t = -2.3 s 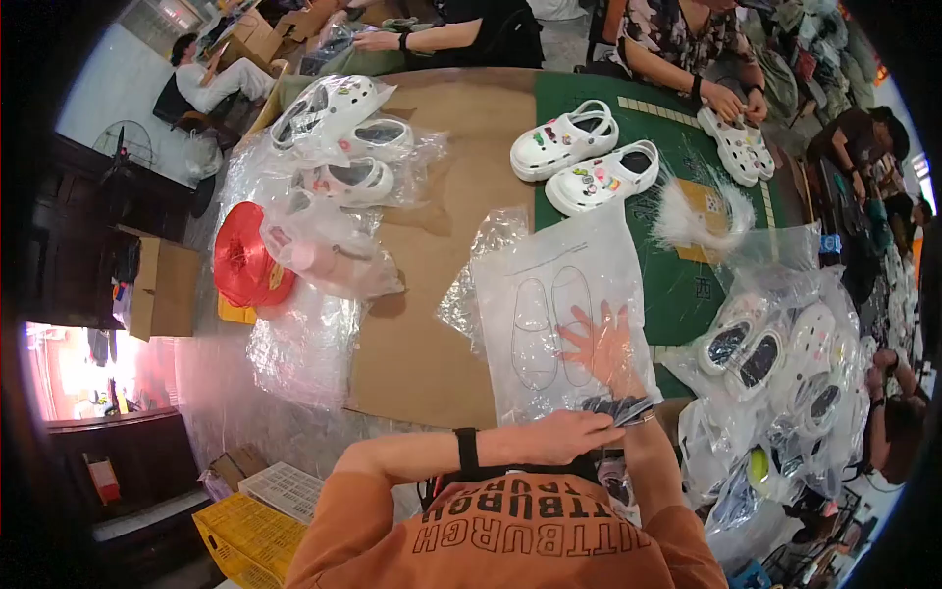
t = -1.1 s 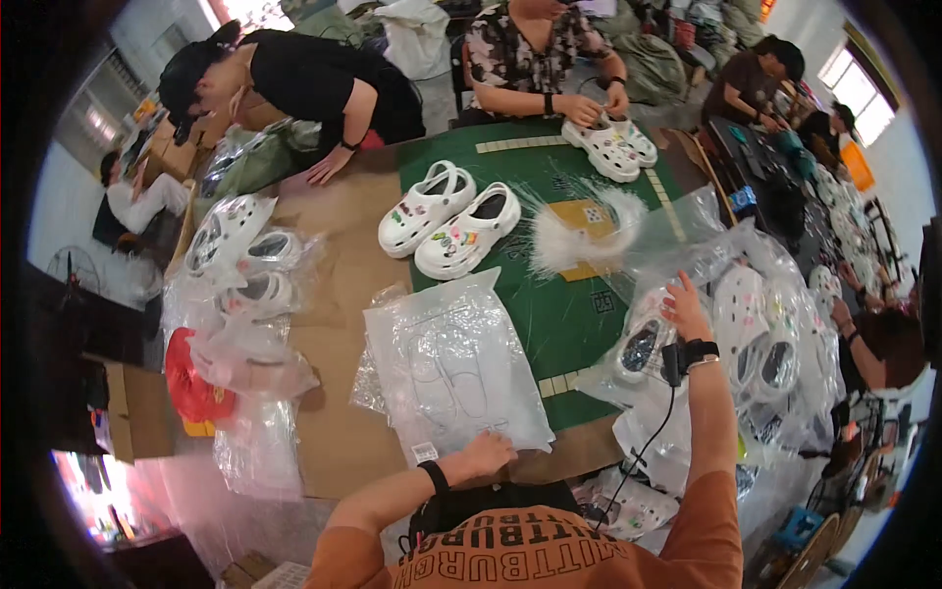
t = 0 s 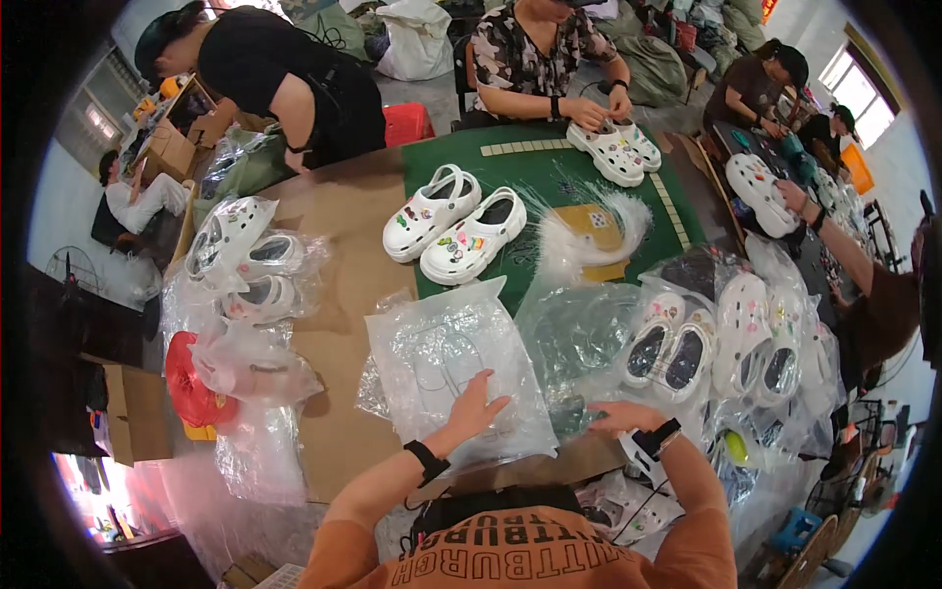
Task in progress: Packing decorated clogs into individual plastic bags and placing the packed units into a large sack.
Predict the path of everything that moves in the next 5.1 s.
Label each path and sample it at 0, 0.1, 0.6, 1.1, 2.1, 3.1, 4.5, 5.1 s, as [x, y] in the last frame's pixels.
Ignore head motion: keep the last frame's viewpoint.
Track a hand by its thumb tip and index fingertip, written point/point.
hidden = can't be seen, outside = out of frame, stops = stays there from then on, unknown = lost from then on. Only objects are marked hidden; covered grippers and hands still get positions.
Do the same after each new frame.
clear plastic bag: [574, 350] [575, 349] [566, 343] [513, 365] [438, 364] [438, 371] [470, 382] [464, 392]
pair of white clogs with green and red charms: [453, 225] [453, 225] [453, 225] [453, 225] [453, 219] [440, 219] [399, 353] [395, 361]
left hand: [494, 396]/[491, 369] [497, 400]/[490, 374] [499, 412]/[493, 402] [463, 440]/[452, 412] [394, 419]/[378, 397] [448, 379]/[435, 351] [386, 378]/[363, 375] [380, 386]/[379, 385]
right hand: [592, 427]/[594, 412] [598, 411]/[596, 403] [641, 299]/[643, 290] [578, 318]/[591, 289] [490, 233]/[491, 205] [448, 212]/[459, 204] [506, 377]/[513, 347] [494, 371]/[496, 367]

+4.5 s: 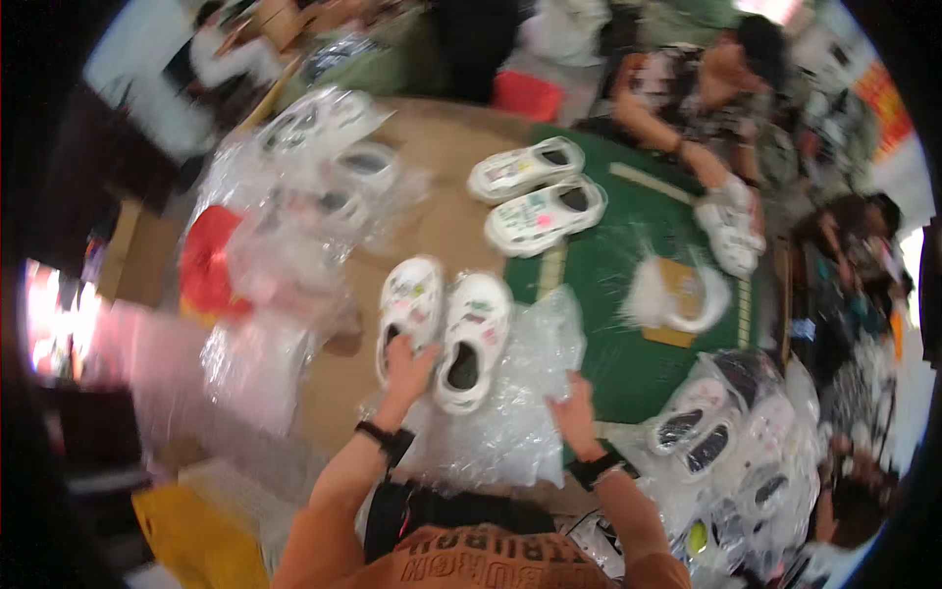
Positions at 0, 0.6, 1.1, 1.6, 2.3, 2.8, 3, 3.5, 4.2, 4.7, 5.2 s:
clear plastic bag: [508, 390] [494, 396] [499, 387] [501, 383] [472, 364] [458, 364] [443, 353] [466, 377] [428, 405] [451, 386] [463, 380]
pair of white clogs with green and red charms: [443, 331] [433, 336] [438, 326] [405, 326] [350, 447] [395, 471] [413, 461] [422, 416] [437, 403] [447, 371] [455, 361]
left hand: [423, 352]/[397, 339] [410, 356]/[409, 355] [439, 345]/[417, 337] [378, 342]/[377, 321] [334, 457]/[332, 443] [357, 480]/[367, 462] [387, 471]/[400, 446] [405, 426]/[400, 419] [420, 432]/[417, 414] [442, 382]/[421, 364] [476, 435]/[484, 415]
right hand: [544, 398]/[562, 372] [531, 386]/[533, 381] [526, 384]/[526, 378] [560, 321]/[557, 314] [479, 442]/[474, 427] [495, 381]/[469, 351] [505, 393]/[475, 362] [479, 447]/[451, 417] [429, 504]/[385, 500] [510, 484]/[498, 455] [516, 443]/[517, 434]

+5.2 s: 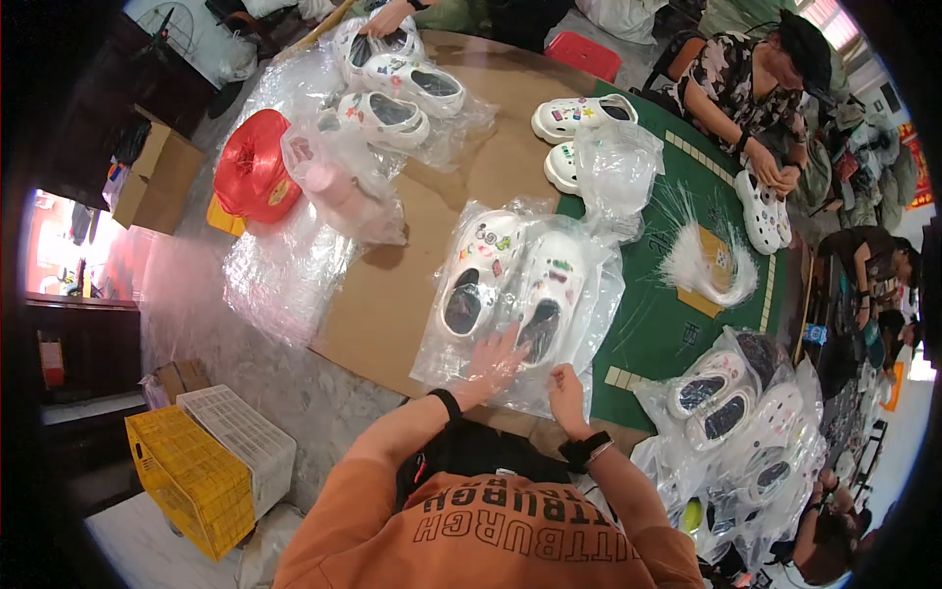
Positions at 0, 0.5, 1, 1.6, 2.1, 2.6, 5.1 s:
clear plastic bag: [512, 306] [509, 298] [516, 290] [513, 277] [506, 269] [512, 272] [752, 359]
pair of white clogs with green and red charms: [515, 287] [515, 287] [513, 273] [517, 266] [520, 262] [527, 264] [758, 359]
left hand: [517, 364]/[529, 345] [450, 400]/[472, 377] [468, 334]/[452, 303] [458, 325]/[459, 321] [454, 323]/[459, 316] [458, 320]/[469, 318] [491, 382]/[507, 364]
right hand: [552, 381]/[555, 372] [563, 376]/[567, 362] [519, 350]/[558, 326] [513, 362]/[510, 344] [491, 360]/[490, 338] [499, 330]/[491, 323] [738, 371]/[726, 375]

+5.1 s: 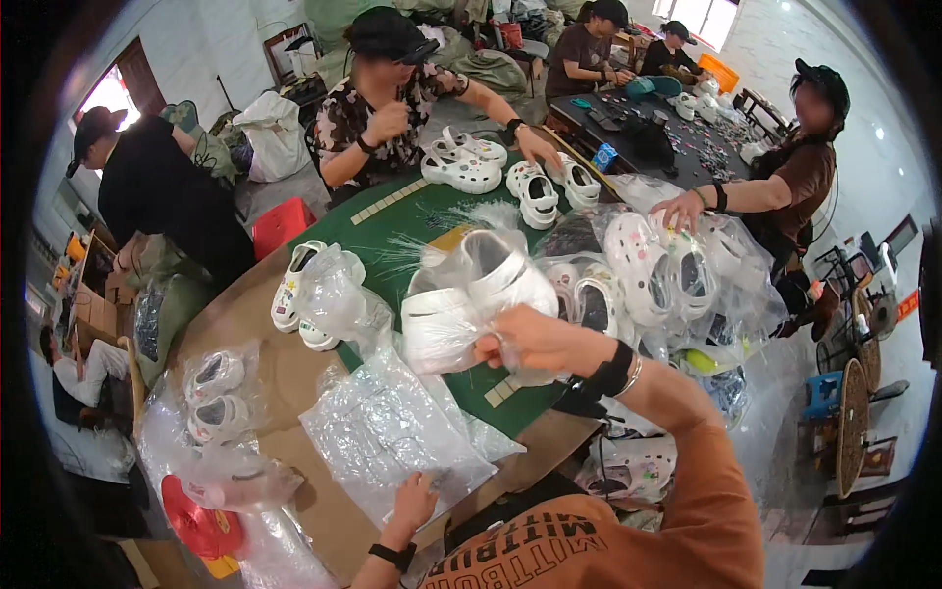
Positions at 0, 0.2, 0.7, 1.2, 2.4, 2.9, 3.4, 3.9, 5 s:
clear plastic bag: [478, 309] [507, 292] [568, 290] [625, 274] [628, 266] stops
pair of white clogs with green and red charms: [478, 305] [507, 285] [569, 282] [625, 269] stops
pair of white clogs with round colorful charms: [464, 162] [464, 162] [464, 162] [464, 162] [464, 162] [464, 162] [394, 302] [397, 280] [360, 467]
left hand: [435, 494]/[430, 475] [444, 491]/[438, 471] [449, 491]/[443, 472] [441, 487]/[441, 472] [440, 501]/[437, 488] [420, 499]/[412, 485] [402, 496]/[387, 480] [394, 483]/[378, 469] [381, 492]/[358, 490]
right hand: [481, 329]/[475, 344] [513, 312]/[510, 329] [575, 315]/[571, 330] [666, 317]/[658, 320] [470, 450]/[462, 443] [415, 294]/[407, 273] [384, 312]/[383, 300] [352, 272]/[357, 276] [473, 481]/[457, 476]

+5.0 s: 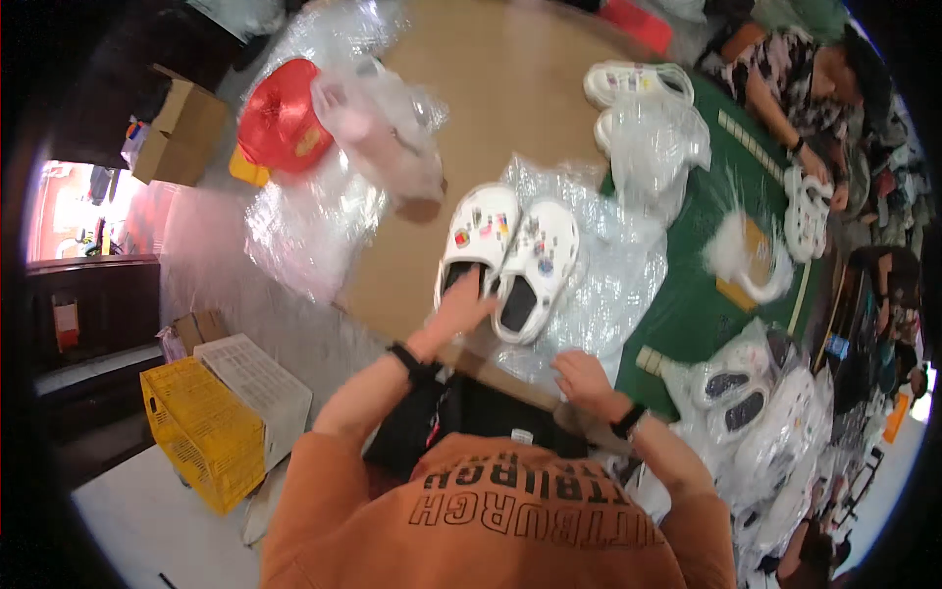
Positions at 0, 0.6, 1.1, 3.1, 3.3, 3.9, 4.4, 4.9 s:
frosted plastic bag with shoe outline print: [589, 287] [564, 275] [564, 263] [580, 265] [603, 256] [596, 262] [590, 273] [516, 213]
pair of white clogs with round colorful charms: [508, 261] [431, 290] [394, 298] [485, 321] [505, 326] [498, 334] [498, 331] [501, 288]
left hand: [497, 300]/[477, 269] [416, 307]/[414, 286] [391, 309]/[376, 299] [476, 330]/[479, 314] [492, 342]/[499, 319] [485, 352]/[485, 338] [489, 355]/[488, 348] [493, 303]/[488, 293]
right hand: [558, 383]/[555, 365] [544, 372]/[542, 359] [615, 317]/[610, 306] [494, 354]/[496, 308] [485, 299]/[497, 269] [487, 285]/[496, 277] [472, 294]/[472, 290] [553, 345]/[563, 311]

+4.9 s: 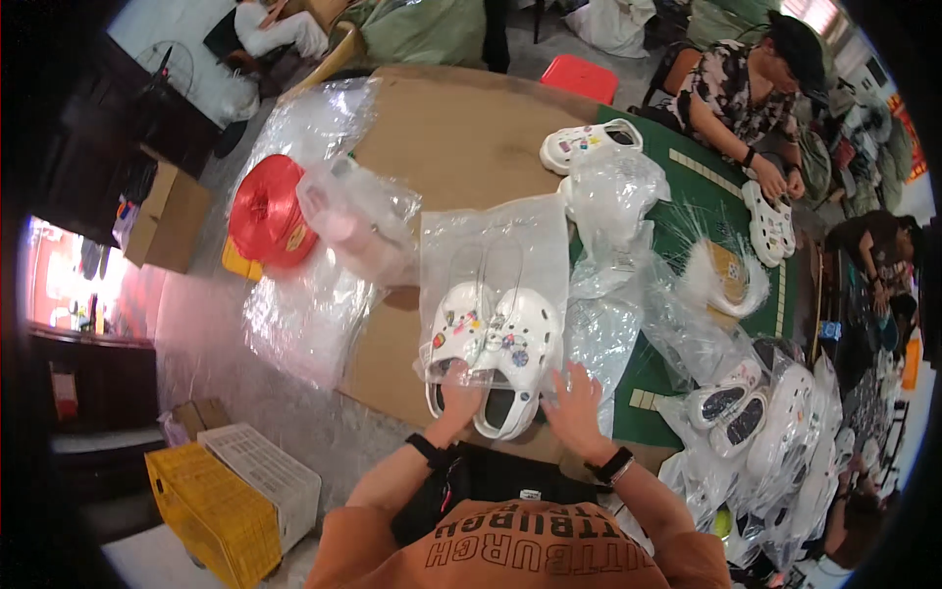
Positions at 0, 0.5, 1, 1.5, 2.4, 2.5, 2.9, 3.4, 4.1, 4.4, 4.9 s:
frosted plastic bag with shoe outline print: [493, 287] [505, 290] [505, 275] [518, 285] [546, 264] [551, 252] [543, 239] [512, 320] [524, 297] [562, 323] [772, 364]
pair of white clogs with round colorful charms: [490, 356] [490, 329] [495, 327] [514, 311] [541, 260] [544, 253] [568, 241] [517, 293] [537, 283] [571, 315] [796, 349]
left hand: [484, 371]/[478, 362] [482, 346]/[474, 353] [489, 340]/[478, 349] [469, 388]/[469, 364] [434, 217]/[429, 216] [429, 195]/[426, 194] [415, 195]/[415, 192] [396, 337]/[400, 332] [501, 357]/[515, 345] [529, 368]/[546, 366] [596, 413]/[615, 410]
right hand: [546, 401]/[550, 369] [551, 400]/[548, 387] [551, 387]/[554, 374] [546, 396]/[558, 378] [658, 289]/[655, 297] [678, 268]/[674, 274] [670, 291]/[661, 275] [567, 396]/[560, 402] [557, 364]/[539, 370] [568, 351]/[520, 365] [775, 415]/[750, 401]

